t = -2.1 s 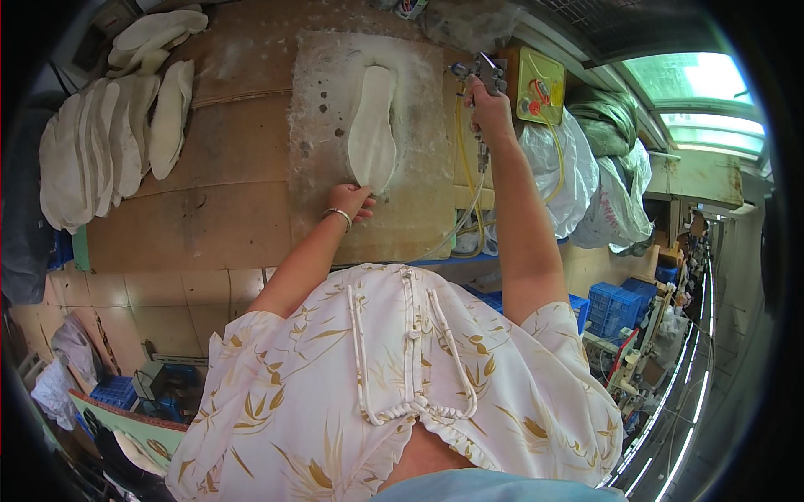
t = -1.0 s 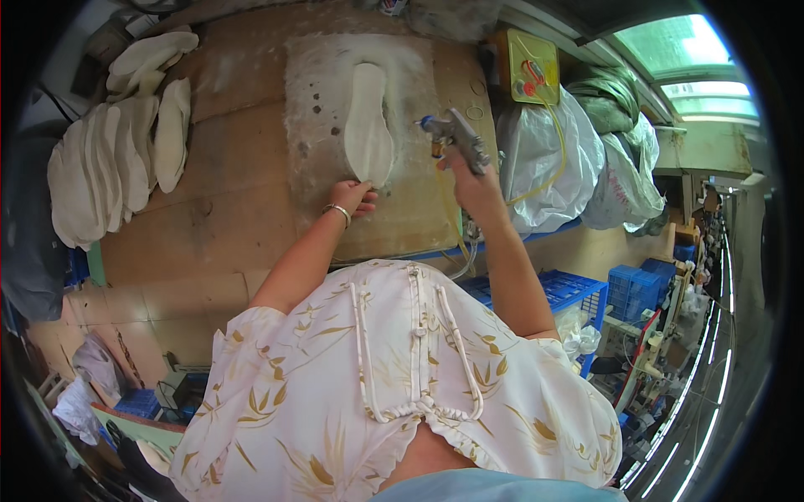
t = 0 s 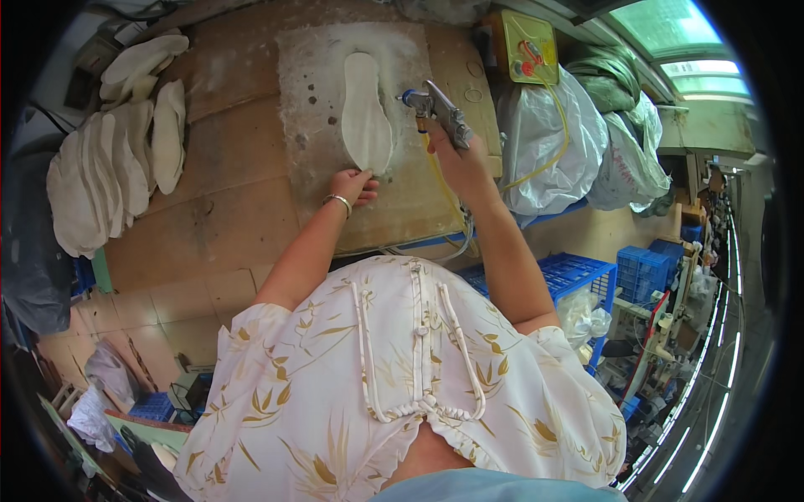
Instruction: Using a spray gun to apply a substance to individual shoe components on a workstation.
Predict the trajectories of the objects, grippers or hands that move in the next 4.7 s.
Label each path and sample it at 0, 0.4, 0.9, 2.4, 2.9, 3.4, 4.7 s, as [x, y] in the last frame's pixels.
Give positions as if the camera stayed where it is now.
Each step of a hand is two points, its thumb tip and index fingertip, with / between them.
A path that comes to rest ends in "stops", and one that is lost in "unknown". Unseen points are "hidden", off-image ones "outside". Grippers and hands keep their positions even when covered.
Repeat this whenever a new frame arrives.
metal spray gun: [440, 112] [443, 114] [444, 136] [455, 210] [449, 199] [456, 123] [500, 162]
left hand: [370, 171]/[370, 180] [370, 172]/[370, 180] [369, 172]/[370, 179] [367, 172]/[369, 179] [368, 173]/[370, 179] [370, 173]/[371, 181] [360, 158]/[361, 162]
right hand: [432, 126]/[436, 137] [433, 129]/[437, 139] [435, 150]/[440, 158] [453, 225]/[459, 224] [445, 214]/[456, 215] [443, 139]/[451, 146] [488, 180]/[482, 182]

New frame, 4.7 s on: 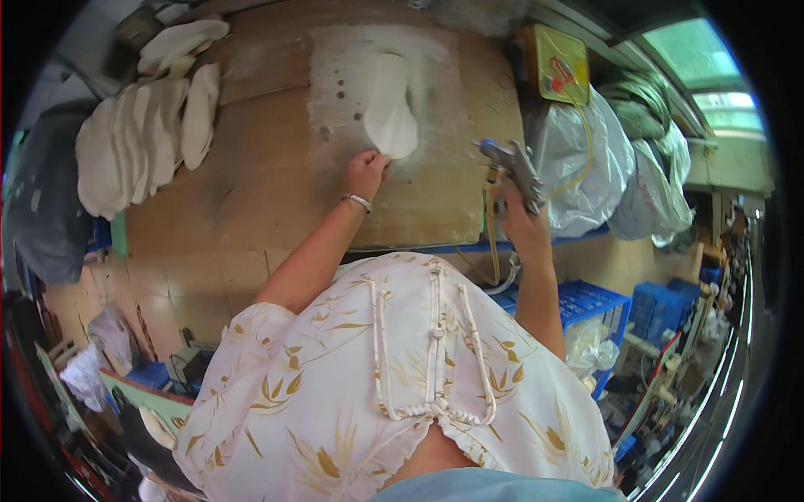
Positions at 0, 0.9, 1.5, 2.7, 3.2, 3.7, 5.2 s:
metal spray gun: [516, 171] [432, 219] [408, 146] hidden [392, 151] stops
white fabric insole: [391, 109] [196, 332] [199, 417] outside outside [263, 493] [138, 372]
brown cardboard sheet: hidden [259, 485] [259, 485] [260, 476] [220, 385] [220, 328] [223, 306]
left hand: [384, 157]/[385, 160] [204, 370]/[203, 364] [208, 455]/[200, 443] outside outside outside [127, 397]/[127, 392]
right hand: [505, 189]/[500, 191] [449, 173]/[437, 172] [430, 119]/[429, 131] [265, 459]/[263, 456] [233, 304]/[229, 304] [231, 235]/[229, 227] [314, 238]/[314, 232]

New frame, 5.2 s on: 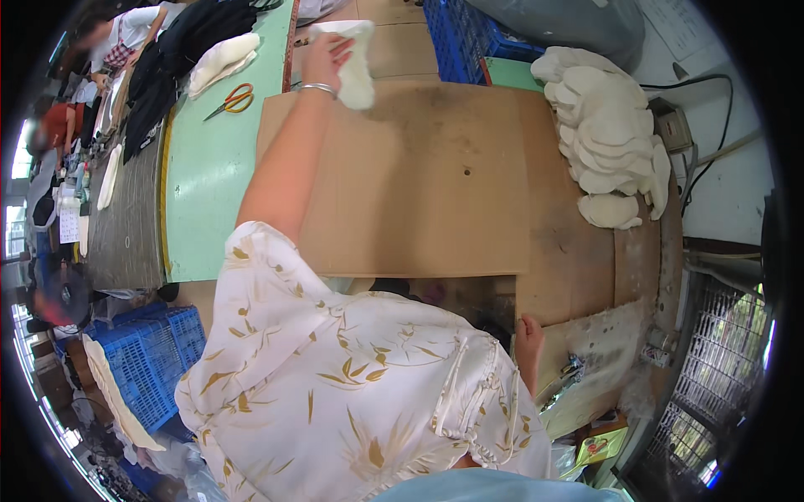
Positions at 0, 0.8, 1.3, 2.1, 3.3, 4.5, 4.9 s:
metal spray gun: [572, 369] [572, 369] [572, 369] [564, 363] [563, 476] [596, 437] [596, 436]
white fabric insole: [353, 59] [272, 135] [274, 136] hidden hidden hidden hidden
white fabric insole: hidden hidden hidden [577, 49] [589, 360] stops
left hand: [330, 36]/[335, 37] [268, 174]/[271, 177] [257, 187]/[259, 187] [554, 88]/[548, 84] [557, 365]/[555, 362] [554, 360]/[550, 359] [553, 360]/[550, 358]
right hand: [522, 322]/[523, 318] [509, 325]/[511, 320] [541, 358]/[545, 355] [545, 386]/[546, 382] [553, 472]/[552, 465] [588, 432]/[581, 431] [587, 431]/[580, 431]

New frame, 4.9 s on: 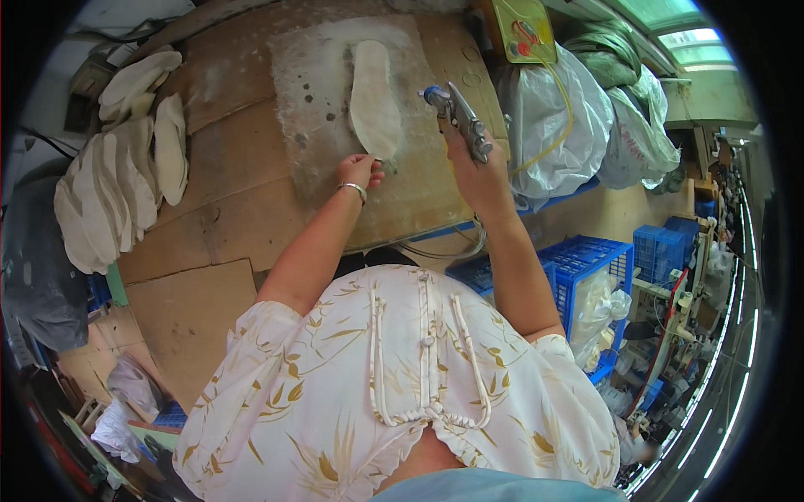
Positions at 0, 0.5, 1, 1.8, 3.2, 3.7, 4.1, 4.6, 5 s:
metal spray gun: [461, 117] [461, 146] [458, 155] [467, 183] [458, 184] [481, 111] [525, 159] [390, 199] [305, 279]
white fabric insole: [373, 100] [372, 100] [371, 100] [372, 100] [369, 100] [374, 99] [367, 92] [160, 326] [170, 423]
left hand: [372, 156]/[372, 159] [369, 156]/[369, 158] [368, 156]/[368, 158] [366, 157]/[366, 159] [365, 157]/[365, 158] [367, 155]/[368, 158] [348, 121]/[350, 122] [171, 356]/[171, 354] [174, 442]/[174, 440]
right hand: [451, 136]/[455, 142] [452, 162]/[459, 169] [452, 171]/[457, 175] [462, 199]/[466, 201] [458, 196]/[465, 195] [470, 129]/[474, 136] [526, 173]/[515, 171] [411, 196]/[401, 191] [323, 269]/[323, 264]

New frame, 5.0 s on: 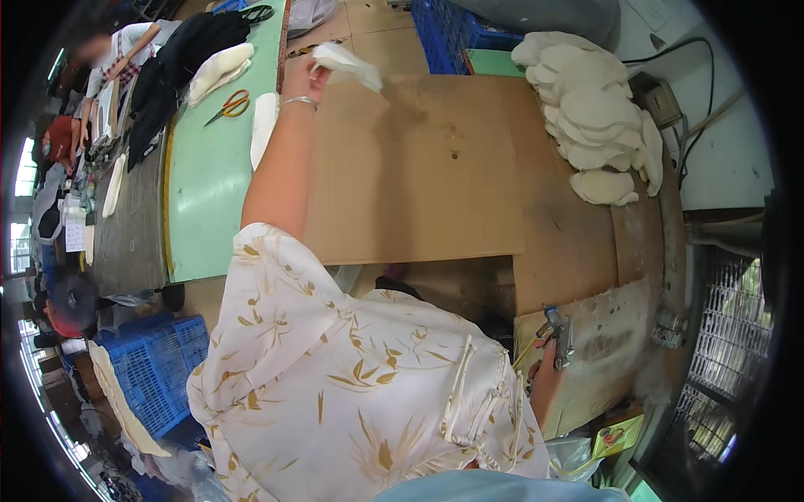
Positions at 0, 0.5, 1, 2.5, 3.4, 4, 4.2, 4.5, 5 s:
metal spray gun: [559, 336] [540, 310] [533, 320] [577, 397] [567, 434] [610, 417] stops
white fabric insole: [348, 65] [284, 104] [290, 115] hidden hidden hidden hidden hidden hidden
white fabric insole: hidden hidden hidden [616, 86] [599, 339] stops
left hand: [318, 57]/[319, 57] [279, 127]/[280, 125] [289, 143]/[290, 141] [637, 113]/[634, 112] [567, 346]/[561, 343] stops
right hand: [555, 344]/[550, 339] [533, 317]/[524, 323] [528, 327]/[521, 330] [572, 399]/[567, 394] [561, 432]/[558, 425] [604, 415]/[597, 415] stops

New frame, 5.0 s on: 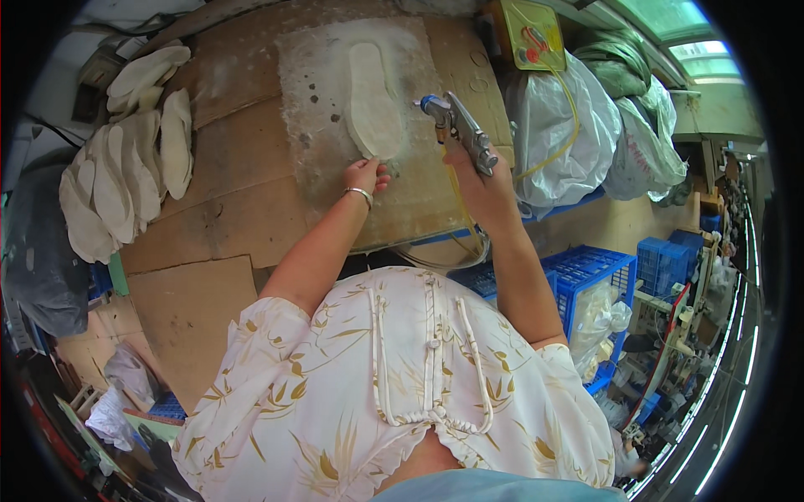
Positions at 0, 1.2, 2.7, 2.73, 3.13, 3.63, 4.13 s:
metal spray gun: [461, 128] [465, 125] [471, 175] [471, 177] [467, 201] [475, 208] [479, 214]
right hand: [454, 146]/[457, 149] [454, 143]/[458, 149] [462, 199]/[466, 199] [464, 200]/[468, 199] [465, 218]/[469, 217] [471, 227]/[475, 224] [473, 235]/[478, 232]

